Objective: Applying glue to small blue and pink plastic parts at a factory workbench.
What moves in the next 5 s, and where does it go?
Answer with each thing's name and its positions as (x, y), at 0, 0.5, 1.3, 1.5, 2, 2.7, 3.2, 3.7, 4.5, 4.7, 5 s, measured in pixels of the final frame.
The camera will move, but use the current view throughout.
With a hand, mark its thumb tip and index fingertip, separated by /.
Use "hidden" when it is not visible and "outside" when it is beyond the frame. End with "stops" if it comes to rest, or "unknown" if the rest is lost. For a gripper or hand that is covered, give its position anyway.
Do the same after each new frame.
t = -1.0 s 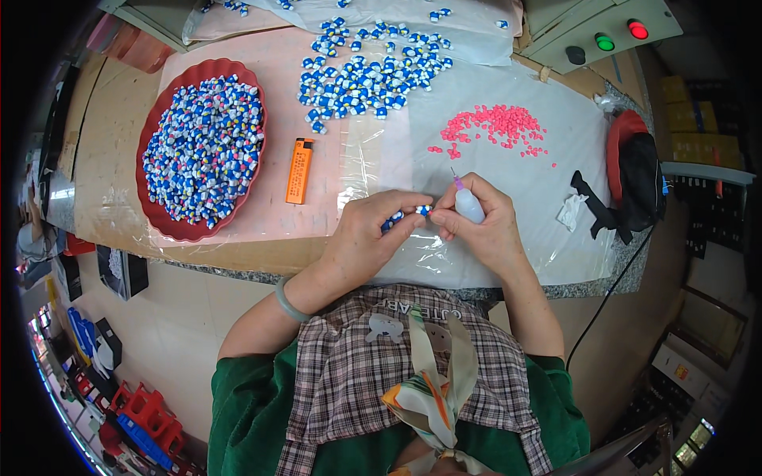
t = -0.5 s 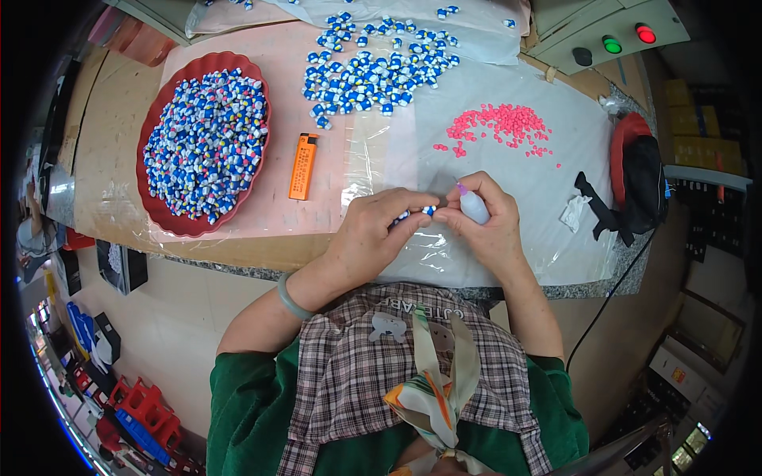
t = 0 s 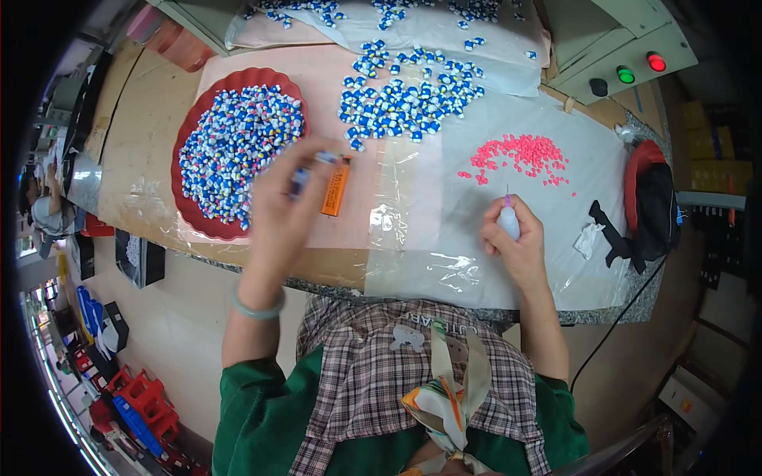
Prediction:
small glue bottle with purple nozzle: (508, 221) (519, 225) (511, 222) (515, 217) (528, 218) (538, 220) (521, 220) (504, 235) (506, 263) (496, 271) (489, 279)
small blue and white plastic part: (299, 180) (351, 171) (425, 163) (436, 192) (449, 211) (447, 219) (459, 223) (461, 226) (463, 233) stops
left hand: (324, 165)/(332, 148) (367, 131)/(381, 111) (421, 167)/(431, 152) (431, 196)/(446, 173) (441, 219)/(454, 201) (447, 230)/(457, 214) (452, 228)/(461, 213) (455, 232)/(465, 209) (459, 243)/(468, 218) stops
right hand: (482, 225)/(490, 216) (495, 225)/(500, 223) (501, 225)/(507, 211) (513, 218)/(513, 201) (524, 217)/(529, 203) (530, 220)/(543, 198) (509, 225)/(520, 200) (475, 247)/(494, 221) (469, 248)/(491, 248) (466, 246)/(486, 249) (468, 247)/(480, 253)

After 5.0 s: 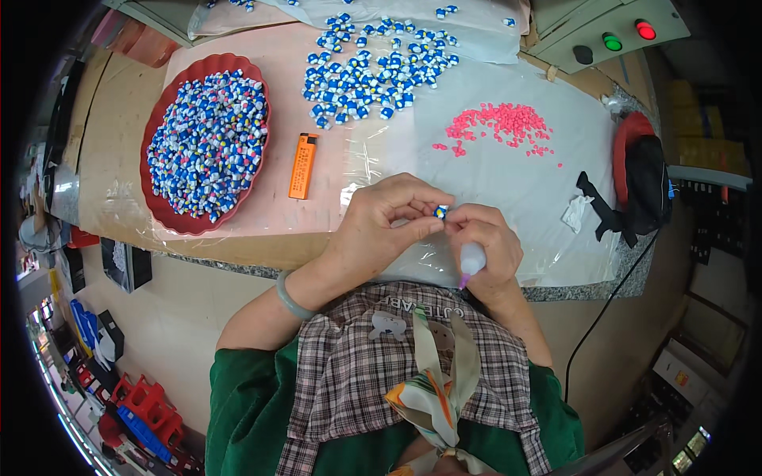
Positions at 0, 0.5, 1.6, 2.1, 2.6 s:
small glue bottle with purple nozzle: (472, 258) (470, 263) (518, 201) (513, 215) (509, 219)
left hand: (438, 224)/(448, 200) (437, 225)/(444, 197) (424, 208)/(436, 190) (427, 213)/(430, 192) (427, 211)/(431, 193)
right hand: (448, 225)/(460, 230) (444, 224)/(459, 232) (507, 203)/(521, 177) (522, 215)/(531, 177) (510, 221)/(526, 185)

